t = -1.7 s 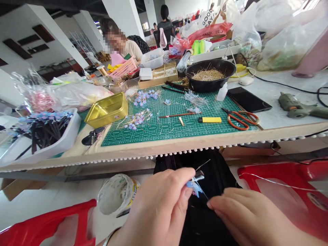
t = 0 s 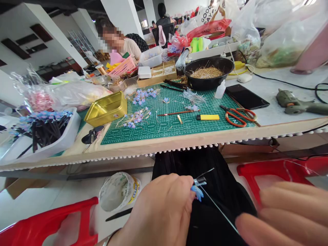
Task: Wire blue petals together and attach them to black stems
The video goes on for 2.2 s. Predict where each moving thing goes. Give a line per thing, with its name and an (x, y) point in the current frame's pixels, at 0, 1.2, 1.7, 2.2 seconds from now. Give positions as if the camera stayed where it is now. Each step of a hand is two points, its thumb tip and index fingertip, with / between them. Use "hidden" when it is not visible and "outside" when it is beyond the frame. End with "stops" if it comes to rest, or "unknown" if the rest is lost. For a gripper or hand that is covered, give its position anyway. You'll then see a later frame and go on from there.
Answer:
blue petal flower on black stem: (197, 189) (193, 181) (187, 176) (184, 177)
light blue binding thread: (221, 213) hidden (202, 196) hidden
left hand: (189, 194)/(193, 195) (179, 187)/(190, 174) (184, 171)/(191, 167) (185, 173)/(188, 171)

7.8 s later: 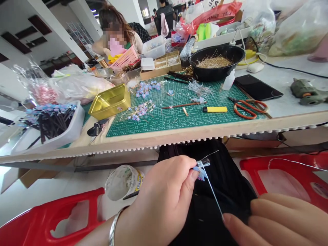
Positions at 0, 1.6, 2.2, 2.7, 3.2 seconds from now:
blue petal flower on black stem: (200, 172) (199, 159) (149, 136) (174, 168) (177, 160)
light blue binding thread: hidden (210, 174) (201, 167) (188, 156) (189, 159)
left hand: (191, 173)/(195, 171) (193, 156)/(201, 147) (146, 140)/(151, 123) (166, 165)/(181, 147) (176, 156)/(184, 151)

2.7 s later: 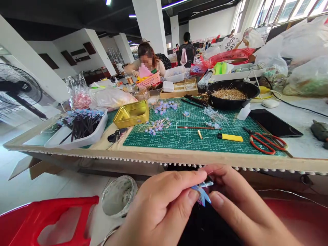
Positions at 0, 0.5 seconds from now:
blue petal flower on black stem: (201, 192) (199, 185)
left hand: (193, 187)/(207, 173) (200, 181)/(206, 177)
right hand: (213, 191)/(203, 174) (216, 190)/(208, 191)

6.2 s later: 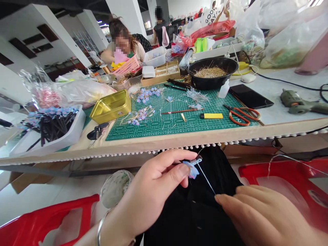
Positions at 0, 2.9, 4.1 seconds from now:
blue petal flower on black stem: (192, 169) (193, 180) (186, 164)
light blue binding thread: hidden (203, 185) (204, 178)
left hand: (186, 166)/(195, 158) (182, 179)/(191, 177) (179, 163)/(187, 154)

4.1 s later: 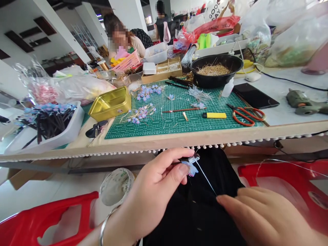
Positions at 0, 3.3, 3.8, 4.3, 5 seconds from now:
blue petal flower on black stem: (191, 167) (225, 204) (210, 187) (192, 171) (205, 180)
light blue binding thread: (208, 180) (232, 172) (220, 179) (212, 183) (218, 177)
left hand: (183, 166)/(192, 156) (209, 208)/(217, 196) (195, 198)/(209, 181) (190, 167)/(197, 159) (208, 180)/(212, 171)
right hand: (240, 208)/(221, 205) (248, 156)/(234, 159) unknown

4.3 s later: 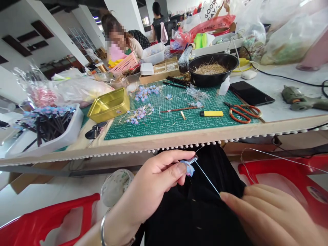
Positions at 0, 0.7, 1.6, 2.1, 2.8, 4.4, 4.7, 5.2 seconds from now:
blue petal flower on black stem: (189, 167) (200, 175) (200, 180) (193, 176) (196, 178) (187, 171) (200, 176) (194, 169)
light blue binding thread: (209, 180) (213, 173) hidden hidden (210, 172) hidden (230, 154) (205, 166)
left hand: (186, 164)/(193, 156) (202, 175)/(207, 167) (193, 181)/(204, 175) (190, 171)/(199, 163) (198, 178)/(192, 180) (183, 168)/(190, 157) (198, 172)/(205, 162) (194, 165)/(201, 159)
right hand: (238, 212)/(216, 199) (226, 179)/(212, 180) unknown

